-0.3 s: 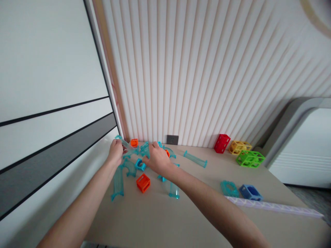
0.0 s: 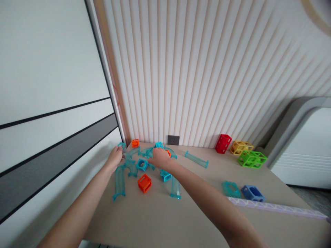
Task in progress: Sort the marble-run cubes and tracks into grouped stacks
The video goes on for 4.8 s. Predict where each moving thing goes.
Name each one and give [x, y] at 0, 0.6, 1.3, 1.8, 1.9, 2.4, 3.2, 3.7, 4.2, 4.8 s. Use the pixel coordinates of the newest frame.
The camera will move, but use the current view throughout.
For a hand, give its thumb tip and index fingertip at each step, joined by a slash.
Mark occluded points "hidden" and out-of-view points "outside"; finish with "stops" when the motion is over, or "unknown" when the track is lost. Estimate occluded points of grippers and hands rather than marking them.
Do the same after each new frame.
clear teal track piece: [124, 151] [128, 158] [128, 160] stops
clear teal straight track: [197, 160] [197, 160] [197, 160] [197, 160] [197, 160] [191, 158] [184, 156] stops
left hand: [123, 145]/[123, 149] [126, 153]/[128, 155] [132, 160]/[131, 150] [130, 159]/[129, 152] [128, 161]/[128, 154] [124, 176]/[121, 169] [124, 185]/[122, 177] [125, 187]/[123, 177] [126, 188]/[122, 177] [127, 189]/[123, 175]

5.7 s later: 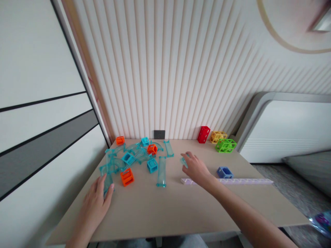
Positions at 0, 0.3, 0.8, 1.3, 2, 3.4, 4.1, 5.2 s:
clear teal square plate: [186, 162] [141, 177] stops
periwinkle blue cube: [224, 173] [224, 173] [224, 173] [224, 173] [220, 167] [133, 133] [136, 139] [135, 139]
red cube: [205, 130] [205, 130] [205, 130] [205, 130] [205, 130] [205, 130] [207, 129] [161, 153]
red cube: [203, 135] [203, 135] [203, 135] [203, 135] [203, 135] [203, 135] [203, 133] [167, 163]
red cube: [202, 140] [202, 140] [202, 140] [202, 140] [202, 140] [202, 140] [199, 138] [170, 173]
left hand: [112, 186]/[107, 173] [112, 186]/[107, 174] [112, 185]/[107, 175] [112, 186]/[107, 175] [109, 186]/[106, 174] [135, 135]/[131, 135] [136, 142]/[136, 140] [165, 158]/[163, 149]
right hand: [186, 166]/[181, 157] [144, 185]/[135, 175] [147, 163]/[142, 150] [160, 152]/[161, 141] [217, 166]/[216, 158] [199, 137]/[209, 131] [199, 134]/[210, 129] [170, 161]/[166, 150]

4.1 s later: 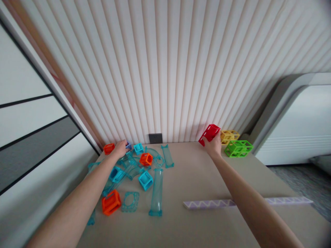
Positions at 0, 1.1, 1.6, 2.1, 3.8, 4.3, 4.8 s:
red cube: [214, 130] [150, 177] [143, 181] [63, 207] [63, 227] [64, 229] [66, 230]
red cube: [209, 135] [159, 188] [163, 185] [174, 170] [169, 179] stops
red cube: [204, 141] [165, 202] [165, 206] [179, 186] hidden [181, 180] [159, 149]
left hand: [128, 149]/[128, 147] [155, 184]/[155, 166] [143, 184]/[154, 171] [74, 210]/[66, 204] [72, 228]/[69, 223] [75, 227]/[67, 215] [83, 227]/[67, 212]
right hand: [204, 136]/[217, 129] [164, 185]/[159, 168] [170, 184]/[160, 176] [178, 169]/[172, 164] [174, 170]/[176, 184] [179, 163]/[179, 176] [156, 141]/[160, 140]

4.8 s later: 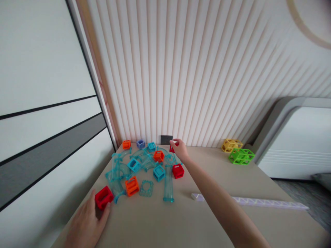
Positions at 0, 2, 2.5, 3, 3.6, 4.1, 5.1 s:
red cube: [173, 147] [165, 146] stops
green cube: [237, 158] [236, 154] [176, 159] [172, 168] [172, 166] [153, 160] [146, 157]
green cube: [237, 152] [238, 149] [175, 169] [171, 181] [168, 182] [159, 178] [153, 171]
green cube: [247, 158] [243, 159] [190, 159] [185, 170] [185, 169] [191, 166] [171, 173]
green cube: [246, 153] [244, 152] [188, 170] [182, 184] [180, 187] [184, 183] [169, 184]
right hand: [170, 141]/[173, 141] [240, 154]/[238, 147] [184, 164]/[184, 154] [183, 172]/[180, 166] [185, 171]/[183, 163] [192, 167]/[191, 160] [174, 180]/[174, 166]

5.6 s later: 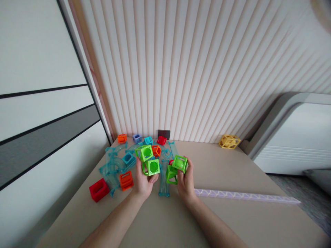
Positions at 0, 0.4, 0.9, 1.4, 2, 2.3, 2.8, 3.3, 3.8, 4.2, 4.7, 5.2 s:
green cube: [145, 153] [144, 153] [146, 153] [147, 153] [148, 154] [148, 154] [148, 154] [154, 157] [155, 157] [140, 152] [135, 150] [136, 151]
green cube: [153, 167] [152, 166] [154, 167] [155, 166] [155, 167] [155, 167] [155, 167] [159, 172] [160, 173] [150, 164] [147, 162] [146, 163]
green cube: [180, 163] [183, 161] [174, 137] [175, 138] [177, 138] [178, 137] [180, 136] [177, 134] [166, 138] [167, 153] [162, 176] [170, 161]
green cube: [172, 175] [175, 171] [171, 145] stops
left hand: [140, 156]/[150, 167] [139, 156]/[147, 169] [143, 157]/[151, 169] [144, 157]/[151, 169] [145, 157]/[152, 169] [144, 157]/[152, 169] [144, 157]/[152, 169] [147, 160]/[156, 163] [150, 163]/[155, 163] [139, 158]/[143, 156] [135, 157]/[142, 158] [134, 158]/[142, 157]
right hand: [179, 170]/[183, 158] [181, 167]/[186, 156] [173, 140]/[176, 132] [174, 141]/[177, 135] [175, 140]/[179, 134] [178, 140]/[181, 133] [180, 141]/[183, 132] [178, 138]/[182, 128] [167, 141]/[169, 131] [169, 157]/[165, 145] [167, 177]/[159, 168] [174, 163]/[170, 153]

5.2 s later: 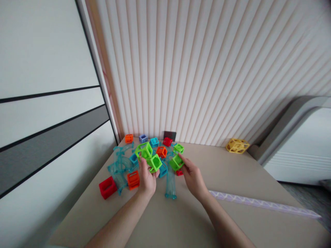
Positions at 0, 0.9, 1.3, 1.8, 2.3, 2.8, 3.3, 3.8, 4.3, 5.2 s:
green cube: [144, 151] [152, 153] [166, 154] [188, 162] [170, 180] [170, 181] [171, 186] [172, 187] [176, 183] [176, 183]
green cube: [154, 163] [160, 165] [165, 172] [173, 182] [135, 133] [133, 143] [134, 142] stops
left hand: [143, 158]/[149, 157] [150, 157]/[154, 156] [163, 161]/[161, 155] [174, 182]/[174, 161] [142, 132]/[135, 129] [137, 142]/[134, 143] [138, 141]/[134, 140] [136, 143]/[134, 138] [160, 155]/[164, 148] [171, 186]/[180, 184]
right hand: [181, 165]/[177, 154] [185, 165]/[180, 156] [186, 163]/[184, 154] [192, 164]/[190, 154] [163, 188]/[163, 172] [161, 191]/[161, 172] [162, 197]/[158, 179] [159, 200]/[157, 178] [158, 195]/[159, 177] [190, 167]/[186, 166]

